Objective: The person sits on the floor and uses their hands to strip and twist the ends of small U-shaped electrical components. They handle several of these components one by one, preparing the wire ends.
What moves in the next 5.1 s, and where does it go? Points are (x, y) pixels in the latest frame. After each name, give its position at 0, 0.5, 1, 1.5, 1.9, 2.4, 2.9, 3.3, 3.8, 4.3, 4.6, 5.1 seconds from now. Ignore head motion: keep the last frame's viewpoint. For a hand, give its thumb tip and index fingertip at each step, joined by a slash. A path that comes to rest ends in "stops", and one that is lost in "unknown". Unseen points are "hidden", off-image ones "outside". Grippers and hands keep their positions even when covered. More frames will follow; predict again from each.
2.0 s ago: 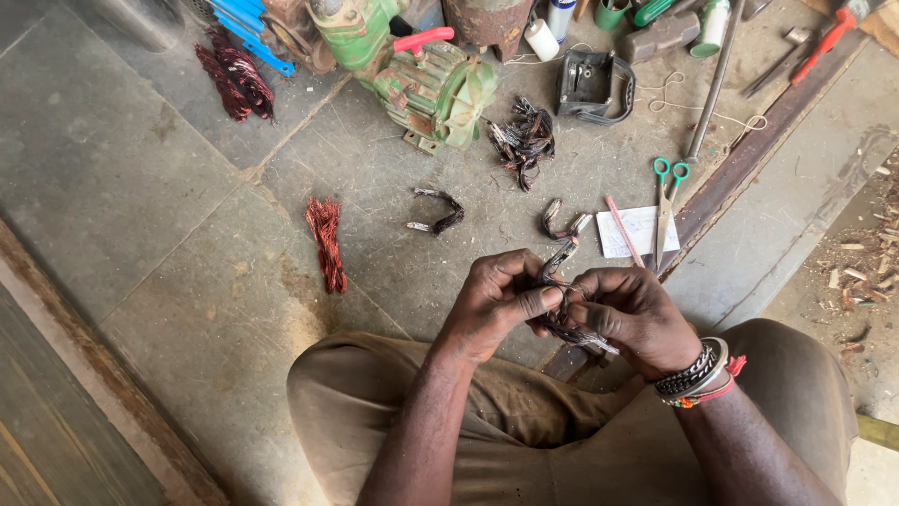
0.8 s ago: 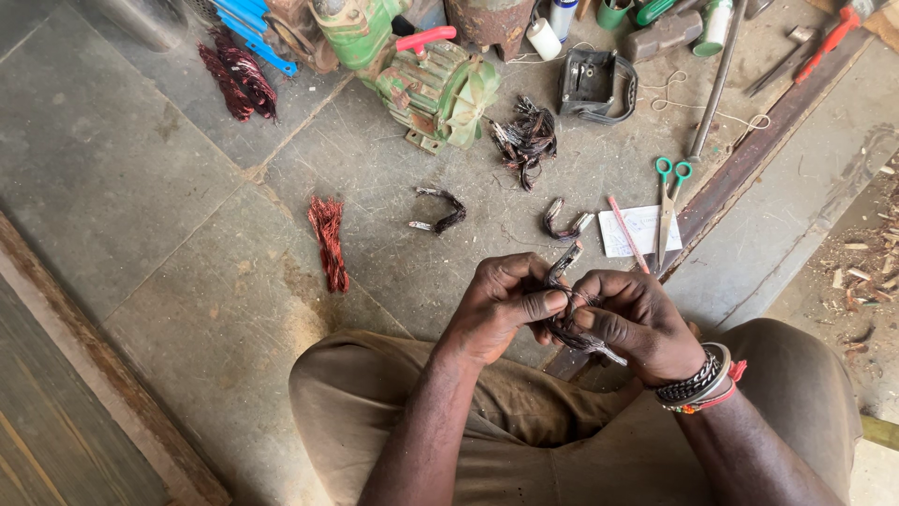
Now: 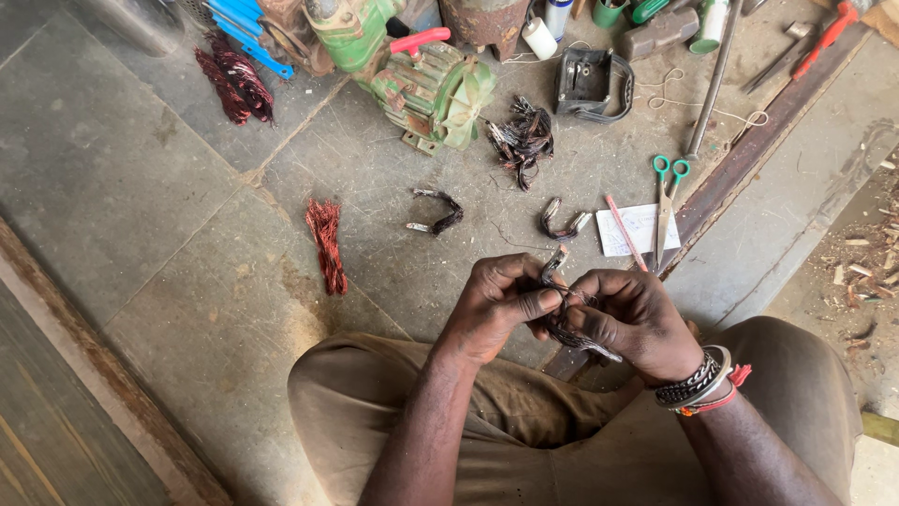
left hand: (555, 295)/(558, 289) (565, 307)/(557, 298) (555, 307)/(561, 296) (560, 314)/(563, 301) (559, 301)/(562, 289) (563, 306)/(565, 295) (561, 301)/(565, 287) (559, 293)/(566, 280) (556, 295)/(560, 282) stops
right hand: (574, 317)/(568, 313) (572, 315)/(571, 310) (570, 313)/(574, 311) (582, 315)/(573, 312) (585, 310)/(575, 303) (577, 326)/(566, 312) (587, 313)/(573, 302) (597, 308)/(579, 294) (599, 301)/(581, 299) (602, 309)/(575, 300) (603, 309)/(574, 304) (597, 300)/(569, 301)

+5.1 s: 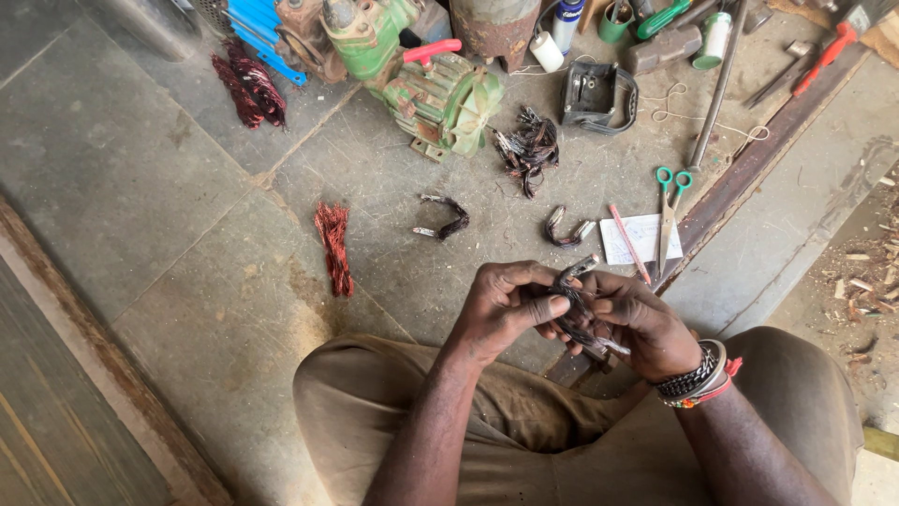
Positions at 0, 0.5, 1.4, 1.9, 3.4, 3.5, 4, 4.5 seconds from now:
U-shaped dark copper wire bundle with white ends: (567, 301) (568, 301) (566, 278) (578, 289) (580, 283) (582, 284) (568, 274) (577, 280)
left hand: (562, 302)/(568, 289) (562, 305)/(569, 289) (562, 294)/(557, 291) (586, 308)/(591, 308) (575, 296)/(577, 303) (576, 300)/(583, 302) (565, 284)/(564, 288) (569, 294)/(570, 297)
right hand: (599, 302)/(571, 303) (589, 295)/(566, 310) (578, 286)/(583, 272) (604, 288)/(603, 278) (597, 293)/(597, 284) (598, 296)/(598, 286) (590, 301)/(594, 279) (598, 297)/(601, 282)

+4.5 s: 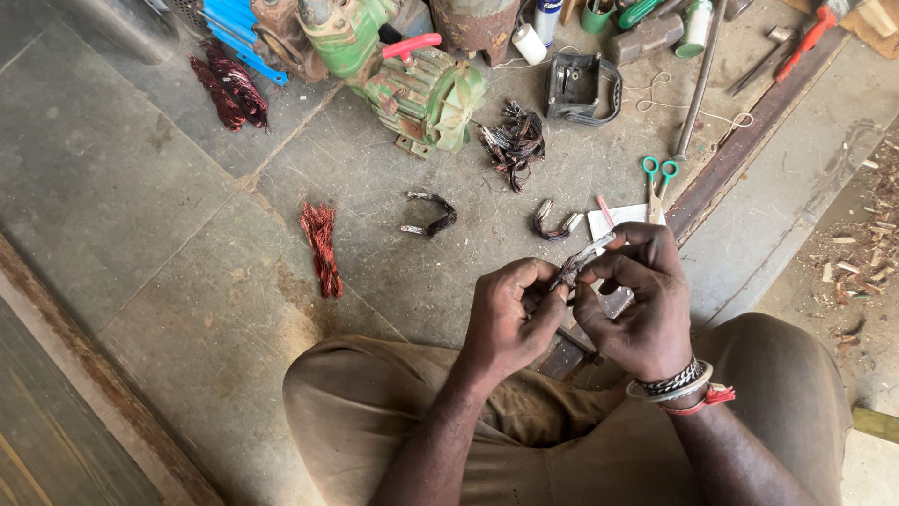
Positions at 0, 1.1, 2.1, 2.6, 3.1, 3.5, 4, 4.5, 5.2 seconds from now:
U-shaped dark copper wire bundle with white ends: (565, 277) (562, 278) (563, 280) (567, 295) (572, 294) (567, 293) (571, 296) (563, 304) (566, 312)
left hand: (558, 291)/(558, 294) (559, 290)/(564, 289) (560, 289)/(563, 286) (563, 304)/(562, 301) (566, 308)/(562, 298) (561, 307)/(562, 312) (559, 309)/(557, 308) (559, 310)/(557, 316) (560, 318)/(551, 331)
right hand: (586, 293)/(588, 278) (581, 300)/(583, 278) (588, 303)/(588, 280) (581, 305)/(601, 257) (584, 310)/(594, 250) (593, 310)/(595, 254) (587, 302)/(604, 262) (583, 320)/(581, 267) (577, 324)/(581, 273)

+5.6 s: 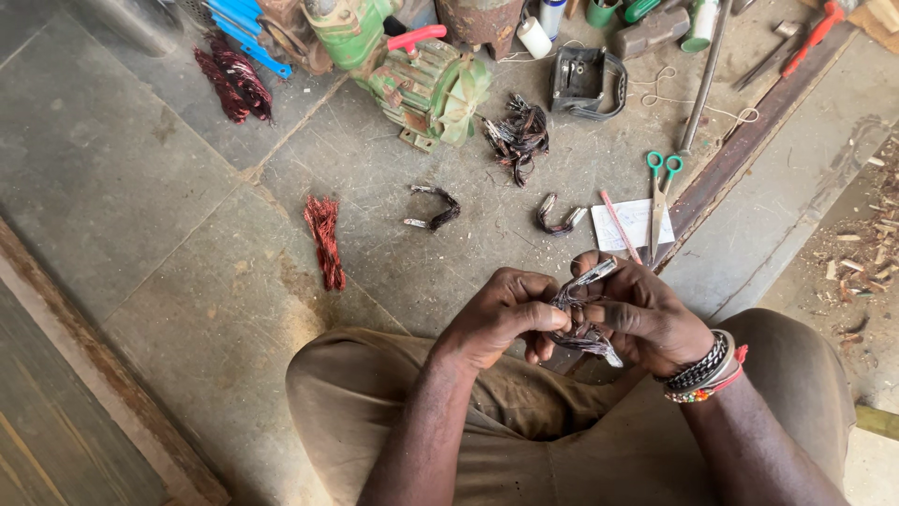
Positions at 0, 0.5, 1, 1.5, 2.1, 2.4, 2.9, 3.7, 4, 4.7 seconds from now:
U-shaped dark copper wire bundle with white ends: (567, 308) (563, 297) (568, 288) (569, 294) (564, 281) (574, 294) (562, 278) (570, 278) stops
left hand: (561, 315)/(563, 324) (562, 307)/(559, 313) (562, 302)/(556, 309) (561, 305)/(559, 308) (555, 285)/(555, 281) (561, 293)/(561, 291) (552, 277)/(548, 280) (556, 282)/(553, 285) (557, 282)/(553, 284) (555, 278)/(554, 272)
right hand: (594, 316)/(580, 270) (588, 329)/(583, 283) (588, 306)/(600, 252) (598, 310)/(583, 264) (579, 291)/(578, 282) (598, 292)/(582, 289) (574, 290)/(570, 282) (576, 295)/(569, 287) (577, 284)/(582, 281) (582, 295)/(566, 288)

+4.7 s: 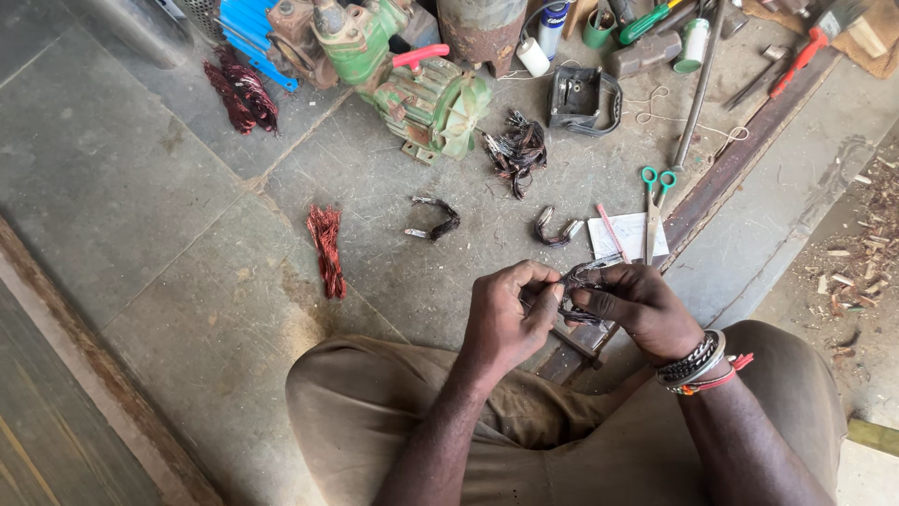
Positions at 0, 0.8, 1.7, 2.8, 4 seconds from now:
left hand: (556, 284)/(556, 279) (558, 283)/(555, 279) (560, 285)/(558, 278) (564, 293)/(569, 292) (561, 289)/(575, 307)
right hand: (582, 301)/(566, 295) (581, 293)/(574, 283) (582, 293)/(573, 286) (582, 298)/(584, 286) (603, 311)/(589, 305)

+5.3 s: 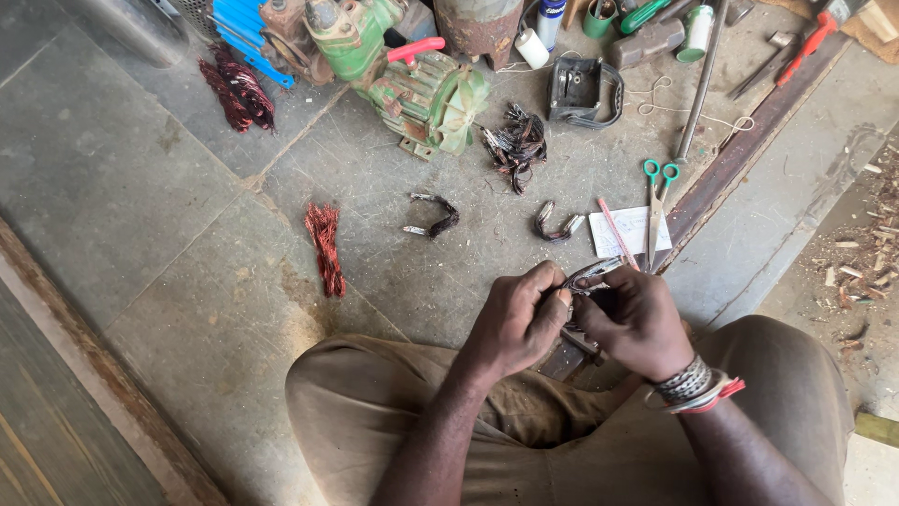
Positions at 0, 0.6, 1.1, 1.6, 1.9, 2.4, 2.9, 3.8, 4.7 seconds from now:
U-shaped dark copper wire bundle with white ends: (575, 285) (581, 296) (578, 296) (579, 294) (581, 291) (580, 295) (583, 297) (575, 304) (571, 297)
left hand: (564, 290)/(560, 302) (571, 301)/(578, 309) (568, 309)/(564, 311) (570, 306)/(571, 311) (570, 305)/(566, 300) (565, 296)/(566, 300) (563, 289)/(573, 301) (565, 287)/(563, 300) (560, 290)/(557, 302)
right hand: (580, 306)/(587, 300) (599, 309)/(586, 291) (587, 309)/(577, 272) (591, 307)/(590, 267) (594, 303)/(586, 260) (594, 298)/(587, 260) (605, 296)/(587, 260) (581, 305)/(575, 257) (589, 299)/(582, 258)

